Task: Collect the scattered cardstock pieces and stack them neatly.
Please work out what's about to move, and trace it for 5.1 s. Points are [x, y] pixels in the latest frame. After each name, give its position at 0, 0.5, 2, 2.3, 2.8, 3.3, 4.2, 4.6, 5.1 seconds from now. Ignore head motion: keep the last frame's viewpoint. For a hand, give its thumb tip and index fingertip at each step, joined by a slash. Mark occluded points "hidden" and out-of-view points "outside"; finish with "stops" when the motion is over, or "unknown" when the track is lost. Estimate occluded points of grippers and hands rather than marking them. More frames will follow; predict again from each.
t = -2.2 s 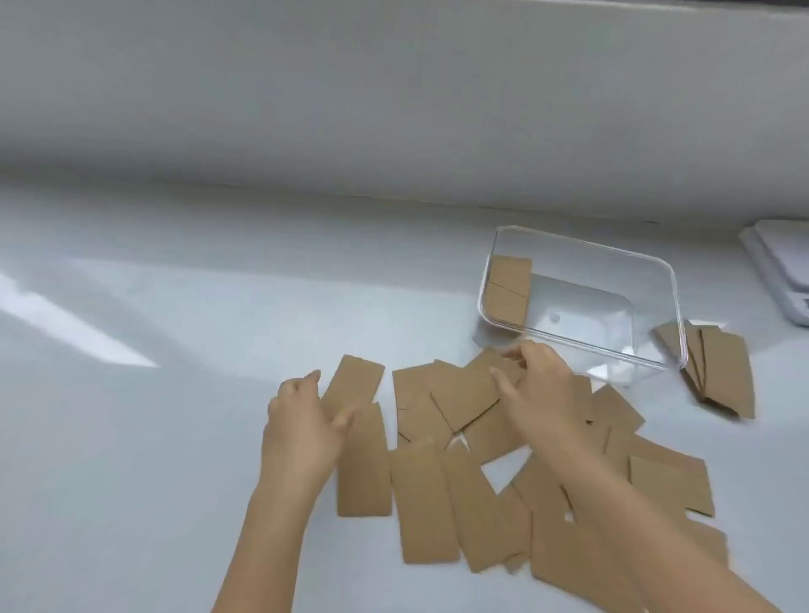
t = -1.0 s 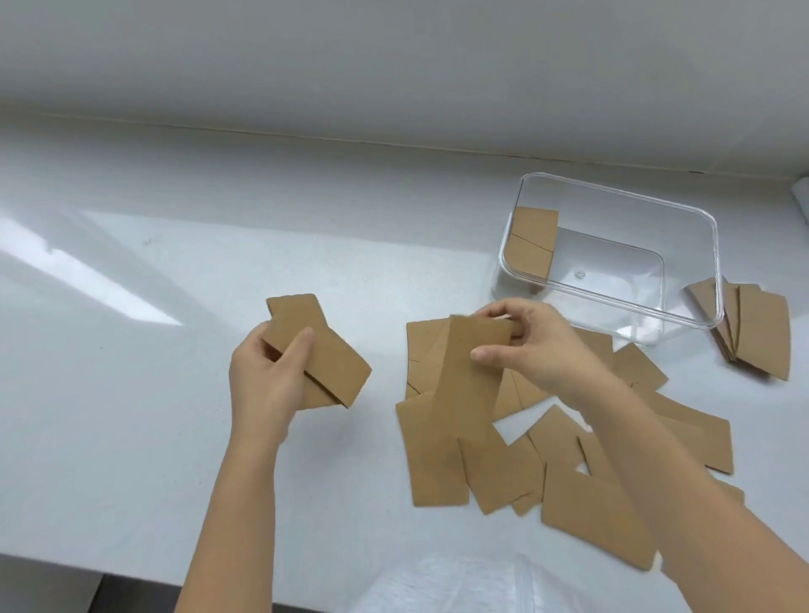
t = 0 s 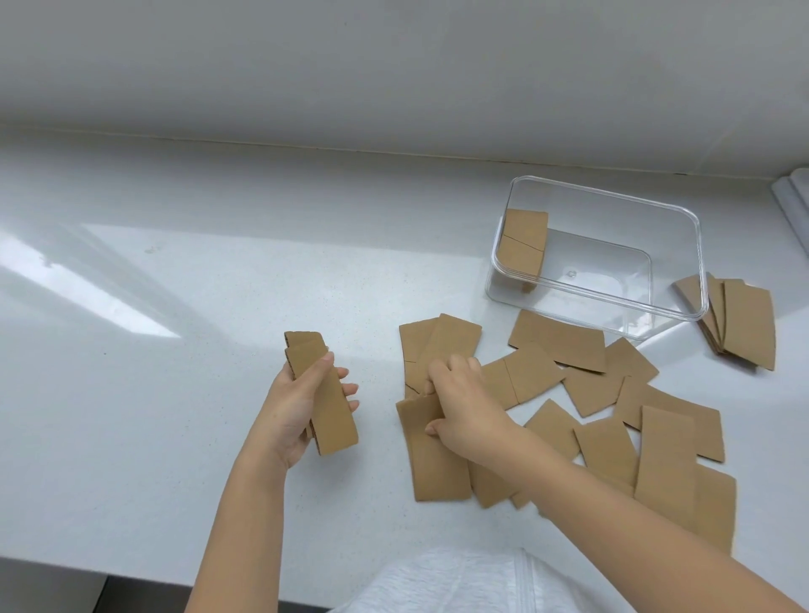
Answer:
stack of brown cardstock pieces: [322, 393] [375, 383] [342, 383] [340, 386] [331, 389] [336, 396] [389, 386] [398, 396] [401, 397]
brown cardstock piece: [434, 449] [427, 399] hidden hidden hidden hidden hidden hidden hidden
brown cardstock piece: [445, 355] [431, 371] hidden hidden hidden hidden hidden hidden hidden
brown cardstock piece: hidden hidden [457, 357] [453, 358] [438, 355] [431, 369] hidden hidden hidden
brown cardstock piece: [416, 354] [416, 354] [416, 354] [416, 354] [416, 354] [402, 368] hidden hidden hidden
brown cardstock piece: [518, 377] [518, 377] [518, 377] [518, 377] [518, 377] [518, 377] [510, 381] [501, 398] [565, 345]
left hand: [336, 350]/[334, 350] [359, 322]/[405, 326] [348, 341]/[345, 319] [344, 343]/[341, 321] [335, 345]/[336, 325] [327, 343]/[340, 330] [380, 341]/[385, 316] [376, 345]/[398, 330] [385, 346]/[399, 328]
right hand: [425, 418]/[428, 388] [437, 351]/[440, 331] [443, 353]/[476, 319] [440, 353]/[472, 312] [426, 359]/[430, 292] [420, 369]/[432, 337] [493, 385]/[541, 339] [498, 393]/[525, 388] [567, 344]/[598, 358]

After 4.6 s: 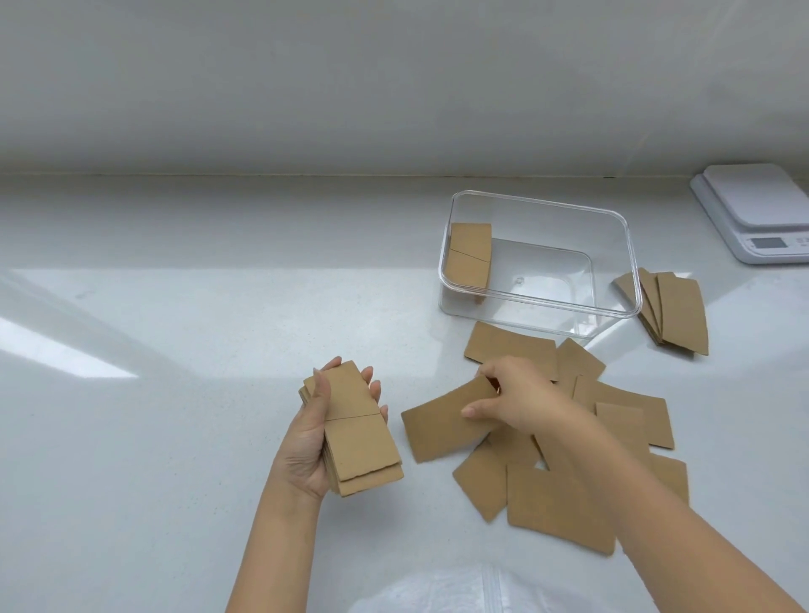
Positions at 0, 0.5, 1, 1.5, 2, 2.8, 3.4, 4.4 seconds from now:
stack of brown cardstock pieces: [354, 426] [358, 426] [356, 435] [394, 469] [420, 496] [441, 486] [528, 497] [470, 475]
brown cardstock piece: [451, 420] [513, 355] [520, 352] hidden hidden hidden hidden hidden
brown cardstock piece: [511, 349] [511, 349] [491, 336] hidden hidden hidden hidden hidden
left hand: [325, 378]/[351, 356] [334, 378]/[353, 354] [334, 375]/[350, 362] [373, 406]/[388, 387] [406, 433]/[408, 410] [429, 421]/[432, 390] [525, 387]/[583, 418] [469, 431]/[476, 391]
right hand: [458, 408]/[484, 399] [521, 350]/[551, 361] [534, 352]/[535, 342] [579, 445]/[577, 448] [590, 487]/[540, 468] [573, 418]/[558, 399] [553, 389]/[555, 363] [523, 455]/[533, 403]

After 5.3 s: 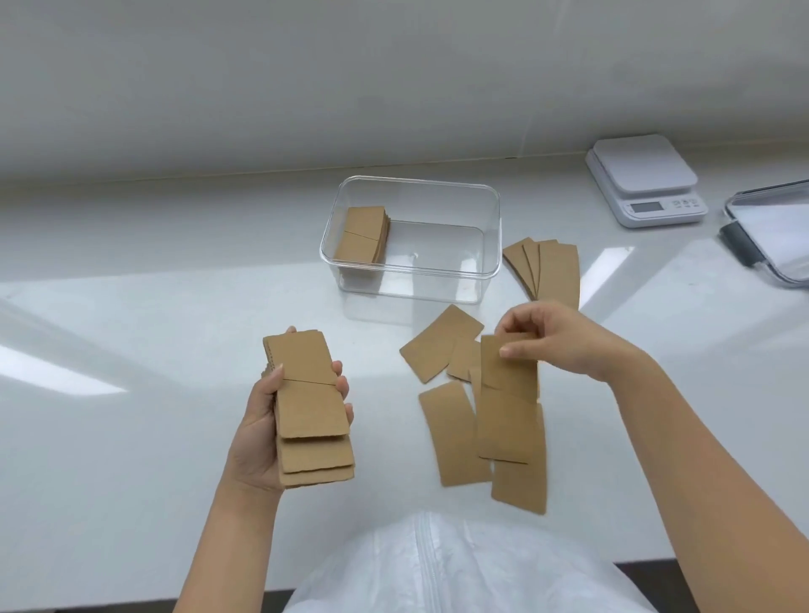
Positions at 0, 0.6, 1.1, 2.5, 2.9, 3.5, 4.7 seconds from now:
stack of brown cardstock pieces: [310, 407] [325, 408] [317, 406] [319, 412] [318, 409] [324, 410] [361, 390]
brown cardstock piece: [469, 361] [469, 361] [469, 361] [469, 361] [469, 361] [469, 361] [413, 328]
brown cardstock piece: [508, 398] [521, 420] [541, 359] [495, 336] [499, 381] [496, 398] [464, 329]
brown cardstock piece: hidden [493, 413] [522, 342] [502, 415] [502, 415] [502, 415] [448, 378]
left hand: [293, 362]/[309, 330] [314, 379]/[323, 327] [306, 376]/[314, 329] [307, 381]/[314, 334] [306, 378]/[312, 331] [314, 381]/[319, 333] [367, 332]/[395, 345]
right hand: [497, 357]/[496, 351] [500, 390]/[507, 366] [557, 329]/[547, 333] [530, 370]/[531, 365] [537, 387]/[546, 388] [500, 404]/[525, 348] [477, 332]/[470, 310]

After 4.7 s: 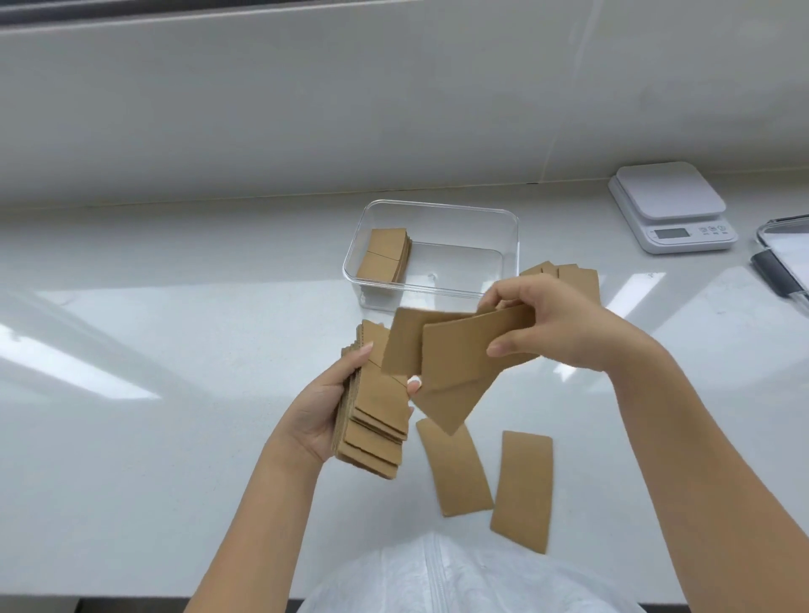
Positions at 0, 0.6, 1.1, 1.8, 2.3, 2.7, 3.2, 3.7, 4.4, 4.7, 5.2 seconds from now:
stack of brown cardstock pieces: [374, 402] [388, 415] [397, 425] [384, 407] [334, 418] [329, 428] [325, 428] [329, 409] [334, 390] [327, 393] [341, 384]
brown cardstock piece: [455, 466] [455, 466] [455, 466] [455, 466] [455, 466] [455, 466] [419, 470] [439, 358] [429, 357] [416, 374] hidden
brown cardstock piece: [523, 490] [523, 490] [523, 490] [523, 490] [524, 489] [504, 439] [458, 465] [455, 360] [442, 361] [444, 375] hidden
brown cardstock piece: [423, 344] [397, 415] hidden hidden hidden hidden hidden hidden hidden hidden hidden
brown cardstock piece: [475, 348] [434, 374] [417, 342] [394, 387] hidden hidden hidden hidden hidden hidden hidden
brown cardstock piece: [458, 394] [448, 426] [436, 405] hidden hidden hidden hidden hidden hidden hidden hidden
left hand: [382, 347]/[409, 360] [405, 377]/[437, 366] [403, 373]/[443, 368] [391, 365]/[432, 365] [327, 400]/[364, 369] [318, 406]/[362, 376] [314, 405]/[355, 377] [322, 385]/[359, 366] [329, 365]/[366, 353] [328, 363]/[369, 355] [338, 316]/[413, 346]
right hand: [488, 351]/[481, 329] [442, 369]/[432, 322] [422, 347]/[439, 298] [422, 363]/[424, 296] [522, 493]/[533, 433] [509, 436]/[501, 401] [451, 449]/[443, 415] [466, 360]/[471, 342] [454, 356]/[466, 338] [459, 363]/[462, 329] [369, 329]/[374, 264]

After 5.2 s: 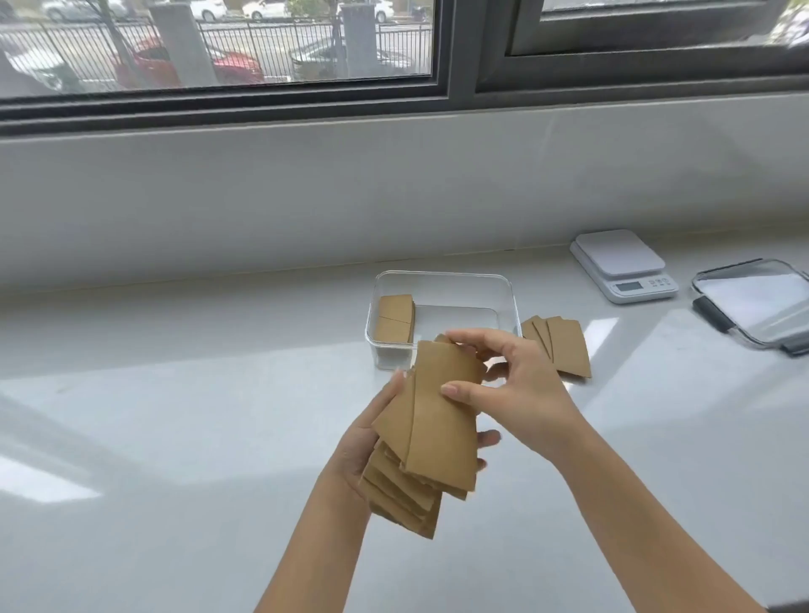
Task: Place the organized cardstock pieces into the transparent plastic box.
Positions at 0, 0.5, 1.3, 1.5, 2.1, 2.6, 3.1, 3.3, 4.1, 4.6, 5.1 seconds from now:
stack of brown cardstock pieces: [423, 436] [525, 415] [582, 322] [562, 325] [564, 336] [570, 370] [486, 441] [484, 447] [500, 406] [506, 420] [507, 422]
left hand: [421, 376]/[474, 397] [556, 414]/[530, 350] [586, 302]/[565, 314] [563, 306]/[545, 320] [556, 325]/[553, 321] [574, 370]/[550, 343] [493, 466]/[457, 410] [490, 489]/[466, 448] [510, 415]/[497, 353] [519, 436]/[505, 372] [519, 435]/[497, 360]
right hand: [440, 386]/[444, 331] [546, 378]/[495, 380] [582, 301]/[585, 302] [562, 307]/[564, 309] [555, 313]/[568, 327] [565, 369]/[565, 354] [510, 495]/[490, 451] [506, 475]/[483, 448] [486, 449]/[487, 387] [485, 457]/[489, 403] [486, 442]/[491, 412]

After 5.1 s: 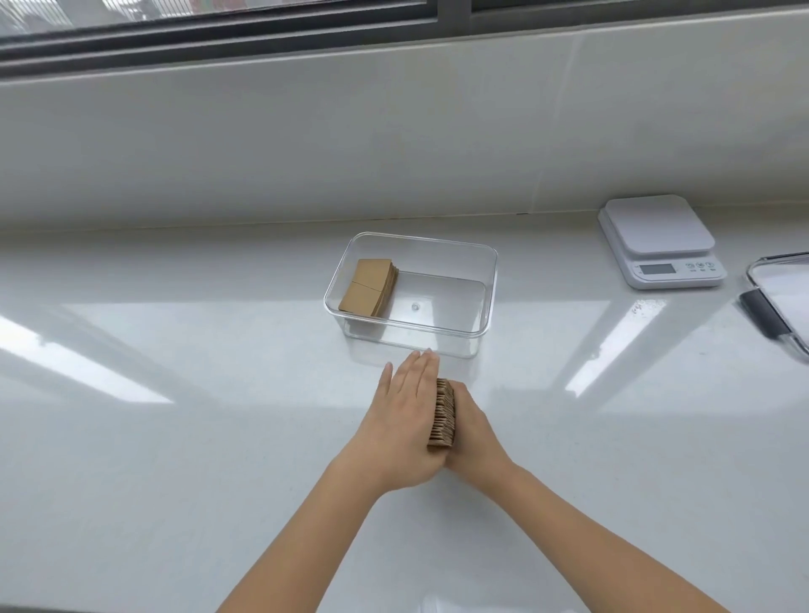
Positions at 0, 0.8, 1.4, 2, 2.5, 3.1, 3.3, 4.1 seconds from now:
stack of brown cardstock pieces: [440, 416] [431, 405] [439, 422] [432, 365] [403, 312] [402, 304] [427, 314] [475, 374]
transparent plastic box: [412, 293] [412, 293] [412, 293] [412, 293] [412, 293] [417, 309] [419, 334] [426, 368]
left hand: [448, 433]/[437, 348] [436, 427]/[426, 353] [437, 446]/[422, 392] [431, 392]/[420, 362] [400, 335]/[415, 322] [400, 323]/[412, 311] [426, 334]/[427, 324] [479, 389]/[454, 375]
right hand: [420, 431]/[427, 402] [422, 428]/[424, 376] [437, 450]/[435, 398] [410, 369]/[400, 350] [433, 266]/[458, 260] [498, 295]/[493, 274] [504, 319]/[501, 297] [528, 343]/[522, 324]

